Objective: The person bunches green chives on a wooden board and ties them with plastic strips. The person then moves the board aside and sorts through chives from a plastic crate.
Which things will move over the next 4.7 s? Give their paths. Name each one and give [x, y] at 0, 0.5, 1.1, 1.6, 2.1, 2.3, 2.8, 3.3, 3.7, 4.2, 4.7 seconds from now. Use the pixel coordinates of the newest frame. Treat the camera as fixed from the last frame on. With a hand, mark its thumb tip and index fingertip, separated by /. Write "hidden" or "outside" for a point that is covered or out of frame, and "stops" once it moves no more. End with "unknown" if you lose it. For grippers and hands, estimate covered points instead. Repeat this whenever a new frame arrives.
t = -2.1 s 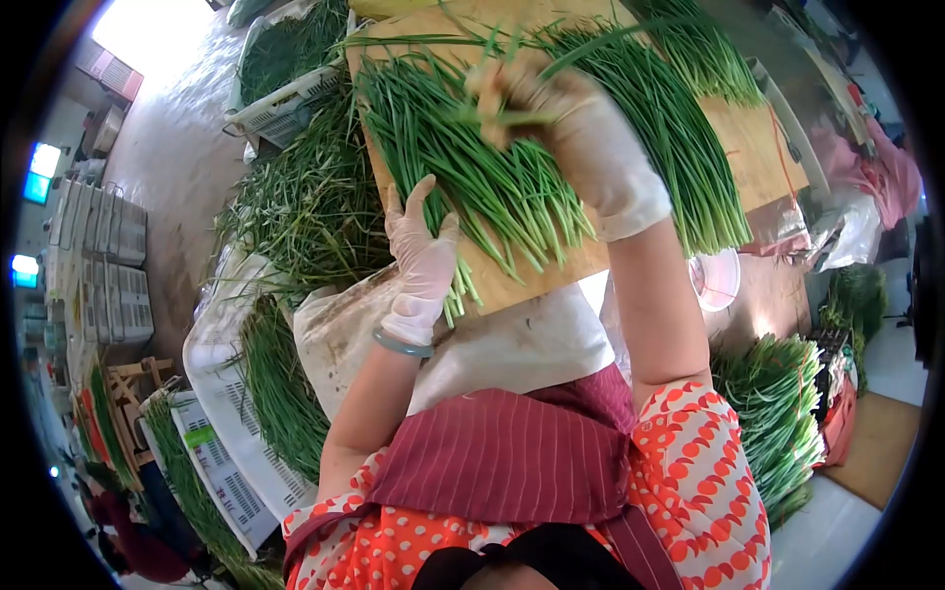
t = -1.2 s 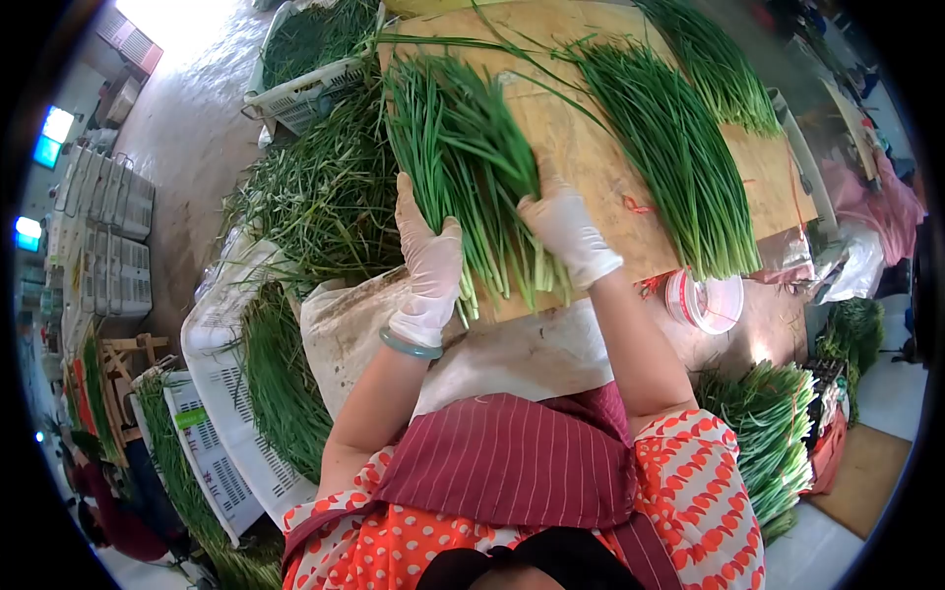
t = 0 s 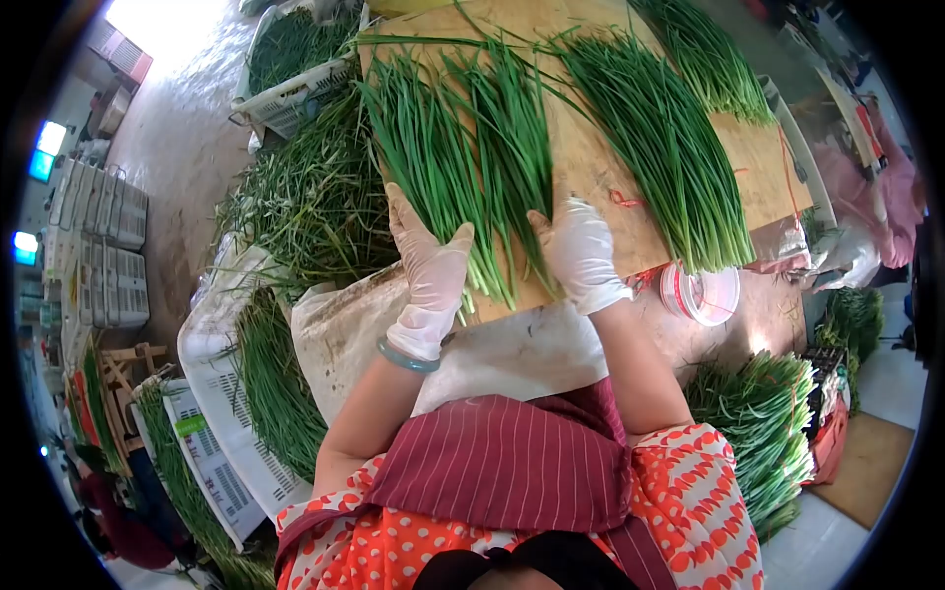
left hand: [467, 227]/[392, 184] [470, 224]/[410, 170] [471, 211]/[403, 173] [498, 218]/[444, 158] [479, 218]/[435, 166] [481, 218]/[432, 167] [496, 220]/[508, 181] [492, 221]/[498, 185] [482, 220]/[419, 164] [467, 223]/[426, 164] [468, 223]/[429, 167]
right hand: [537, 214]/[567, 174] [507, 235]/[538, 176] [529, 240]/[544, 234] [570, 198]/[561, 192] [558, 208]/[567, 183] [590, 192]/[596, 176] [520, 216]/[514, 204] [515, 132]/[518, 133] [507, 196]/[546, 137] [553, 239]/[567, 209] [537, 259]/[545, 240]

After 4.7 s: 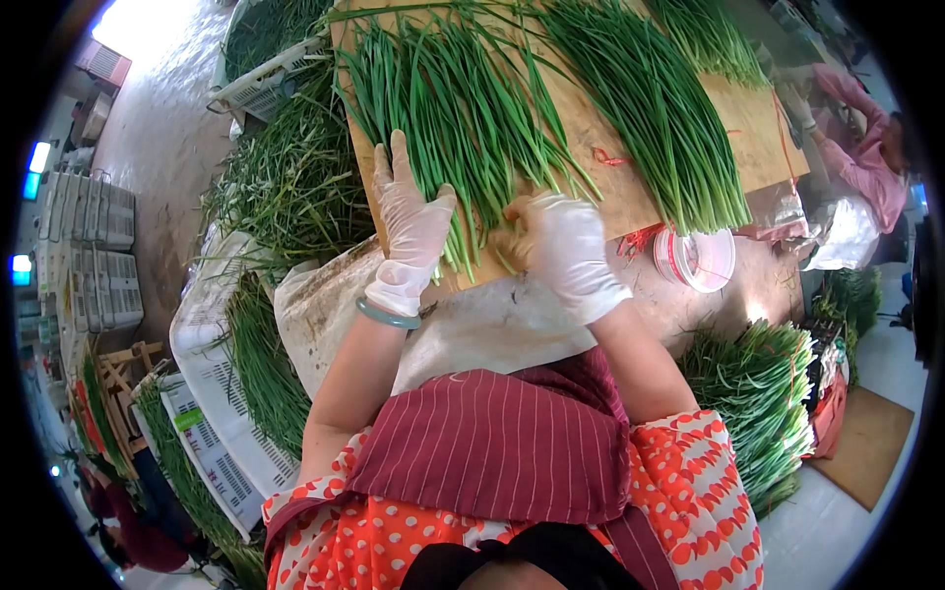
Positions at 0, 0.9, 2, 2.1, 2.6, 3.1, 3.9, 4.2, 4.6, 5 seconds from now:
small bunch of green chives: [452, 130] [453, 128] [410, 162] [410, 167] [381, 96] [407, 49] [328, 125] [321, 111] [308, 132] [312, 139]
left hand: [442, 188]/[398, 132] [423, 170]/[420, 167] [394, 164]/[404, 148] [391, 153]/[408, 143] [393, 97]/[375, 59] [449, 137]/[355, 49] [332, 86]/[331, 83] [340, 86]/[340, 85] [313, 94]/[318, 96] [307, 104]/[314, 103]
right hand: [515, 221]/[524, 201] [510, 264]/[519, 254] [384, 201]/[409, 162] [383, 215]/[407, 161] [371, 179]/[412, 55] [396, 148]/[403, 85] [356, 142]/[384, 92] [370, 163]/[394, 128] [428, 168]/[424, 153] [441, 179]/[439, 169]

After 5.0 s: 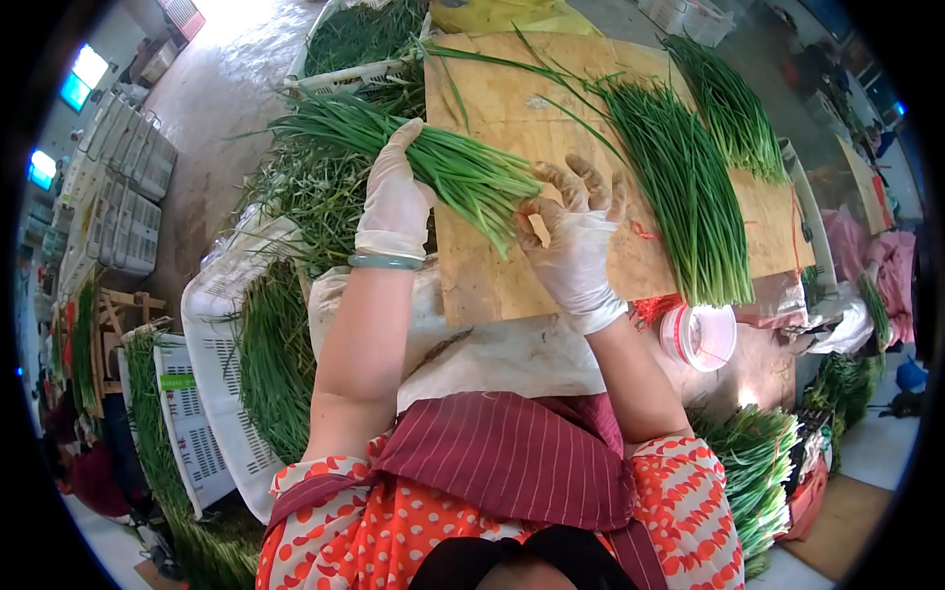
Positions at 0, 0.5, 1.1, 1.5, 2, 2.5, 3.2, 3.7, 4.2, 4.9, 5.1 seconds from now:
small bunch of green chives: [413, 153] [408, 100] [410, 93] [421, 97] [440, 187] [498, 104] [749, 202] hidden hidden hidden hidden
large bunch of green chives: [684, 184] [684, 184] [684, 184] [684, 184] [684, 184] [684, 184] [684, 184] [705, 208] [697, 212] [701, 197] [710, 193]
left hand: [418, 121]/[423, 123] [460, 103]/[446, 94] [476, 121]/[464, 100] [438, 162]/[446, 158] [497, 191]/[509, 195] [567, 143]/[552, 112] [771, 165]/[749, 170] [764, 142]/[748, 128] [759, 222]/[754, 214] [763, 231]/[763, 223] [764, 223]/[771, 209]
right hand: [523, 217]/[525, 208] [467, 218]/[509, 128] [476, 203]/[504, 144] [544, 142]/[541, 107] [538, 236]/[529, 203] [543, 228]/[569, 179] [764, 240]/[770, 219] [738, 251]/[750, 246] [803, 298]/[814, 301] [812, 285]/[802, 266] [809, 247]/[801, 239]

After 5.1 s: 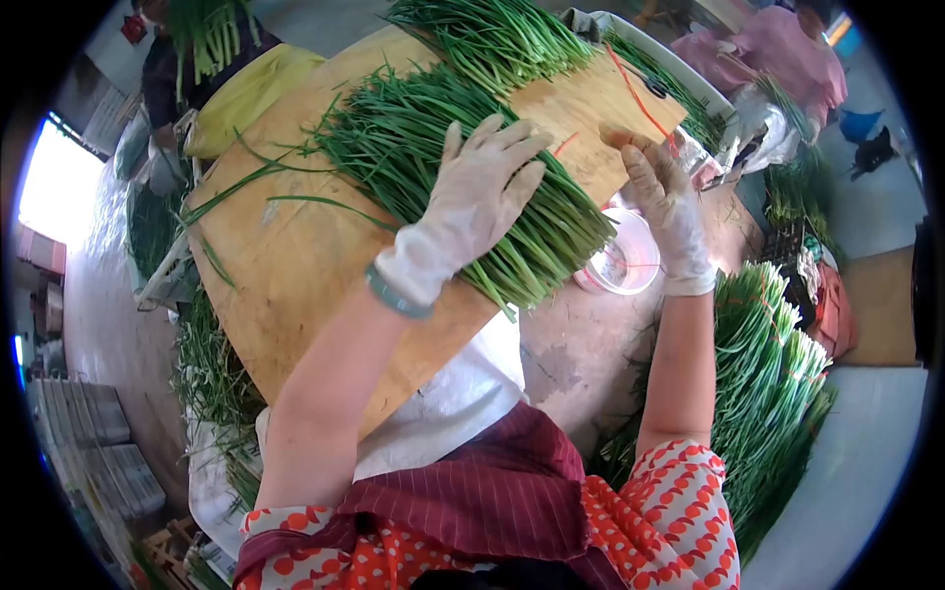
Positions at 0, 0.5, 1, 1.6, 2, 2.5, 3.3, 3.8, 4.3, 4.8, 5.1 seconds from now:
large bunch of green chives: [461, 177] [465, 167] [465, 167] [465, 167] [465, 167] [465, 167] [465, 167] [431, 218] [357, 279] [337, 300] [327, 301]
red plastic tie strip: [565, 145] [416, 274] [567, 145] [567, 145] [427, 230] [429, 237] [428, 238] [487, 180] [348, 356] [297, 327] [297, 316]
left hand: [532, 174]/[538, 140] [503, 326]/[491, 291] [461, 318]/[445, 289] [442, 242]/[436, 233] [437, 235]/[436, 234] [428, 232]/[431, 229] [430, 233]/[432, 230] [369, 238]/[371, 232] [307, 320]/[311, 322] [290, 328]/[295, 322] [291, 331]/[295, 331]
right hand: [628, 150]/[616, 139] [414, 265]/[410, 261] [420, 253]/[426, 248] [448, 224]/[449, 213] [574, 127]/[561, 121] [572, 140]/[571, 143] [556, 141]/[548, 144] [486, 205]/[490, 203] [354, 352]/[341, 340] [312, 356]/[307, 358] [294, 337]/[287, 338]

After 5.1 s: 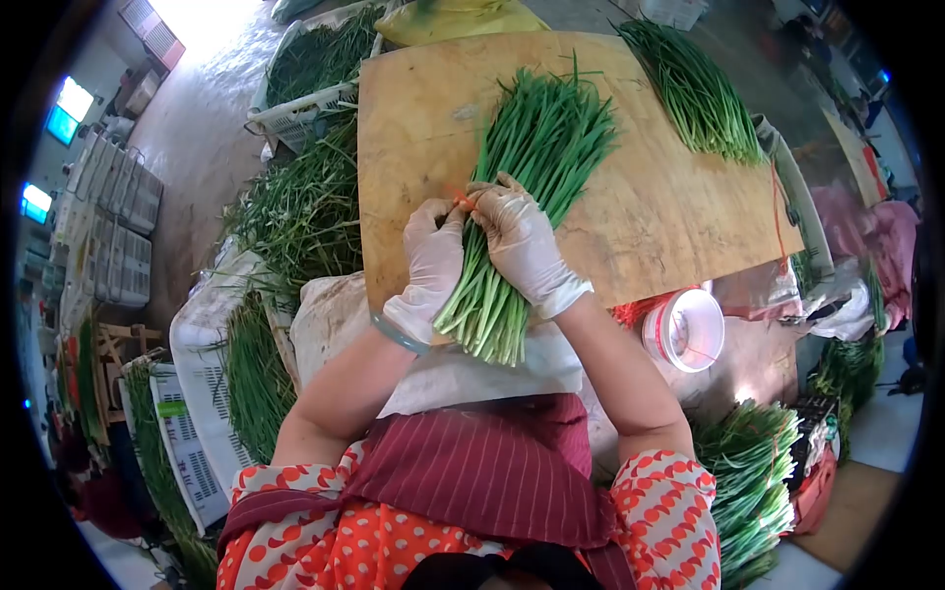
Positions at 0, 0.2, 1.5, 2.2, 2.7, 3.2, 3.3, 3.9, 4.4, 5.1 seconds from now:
large bunch of green chives: [524, 204] [513, 212] [504, 200] [508, 198] [511, 205] [332, 172] [345, 183] [368, 222] [365, 210] [345, 223]
red plastic tie strip: [465, 202] [450, 199] [465, 201] [489, 217] [510, 222] [434, 226] [451, 235] [463, 216] [448, 221] [450, 226]
left hand: [461, 209]/[461, 212] [448, 208]/[451, 208] [459, 209]/[465, 200] [487, 214]/[483, 210] [493, 221]/[473, 179] [475, 315]/[409, 229] [460, 331]/[423, 257] [471, 247]/[452, 187] [435, 281]/[435, 239] [455, 211]/[451, 182]
right hand: [480, 211]/[476, 207] [480, 216]/[470, 213] [479, 214]/[468, 207] [489, 226]/[501, 208] [521, 223]/[525, 223] [435, 192]/[442, 199] [445, 204]/[456, 205] [470, 166]/[468, 171] [441, 180]/[448, 180] [453, 171]/[450, 183]

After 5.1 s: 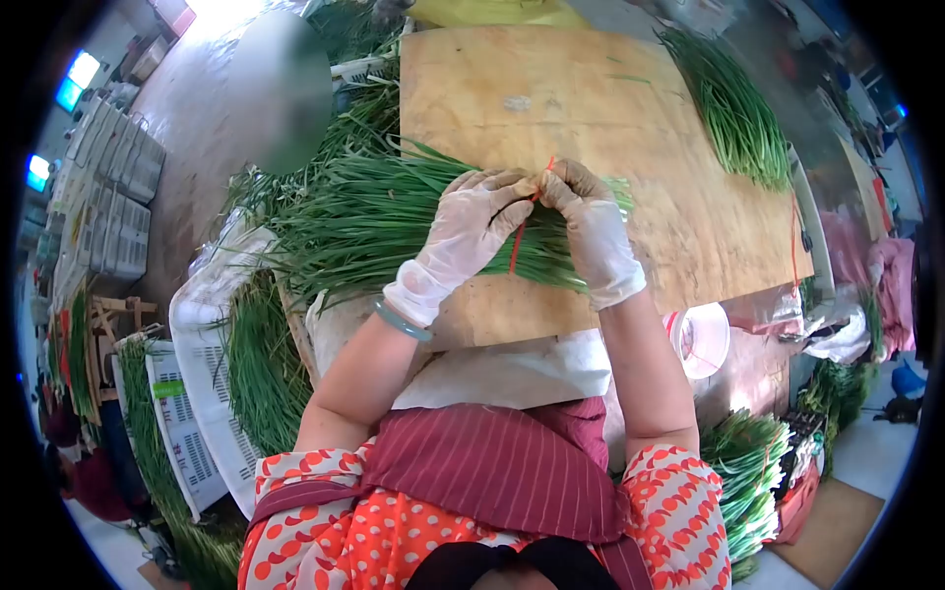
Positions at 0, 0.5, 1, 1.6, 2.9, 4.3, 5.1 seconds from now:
large bunch of green chives: [436, 221] [411, 224] [390, 235] [370, 251] [420, 234] [342, 130] [400, 233]
red plastic tie strip: [523, 229] [515, 247] [504, 260] [504, 260] [515, 252] [527, 225] [467, 235]
left hand: [534, 215]/[528, 182] [525, 211]/[523, 188] [493, 263]/[472, 220] [469, 291]/[469, 235] [498, 298]/[516, 287] [488, 195]/[466, 154] [454, 243]/[481, 158]
right hand: [542, 175]/[536, 186] [544, 179]/[535, 185] [377, 199]/[360, 188] [377, 200]/[348, 196] [485, 248]/[492, 212] [452, 190]/[471, 95] [513, 253]/[495, 184]

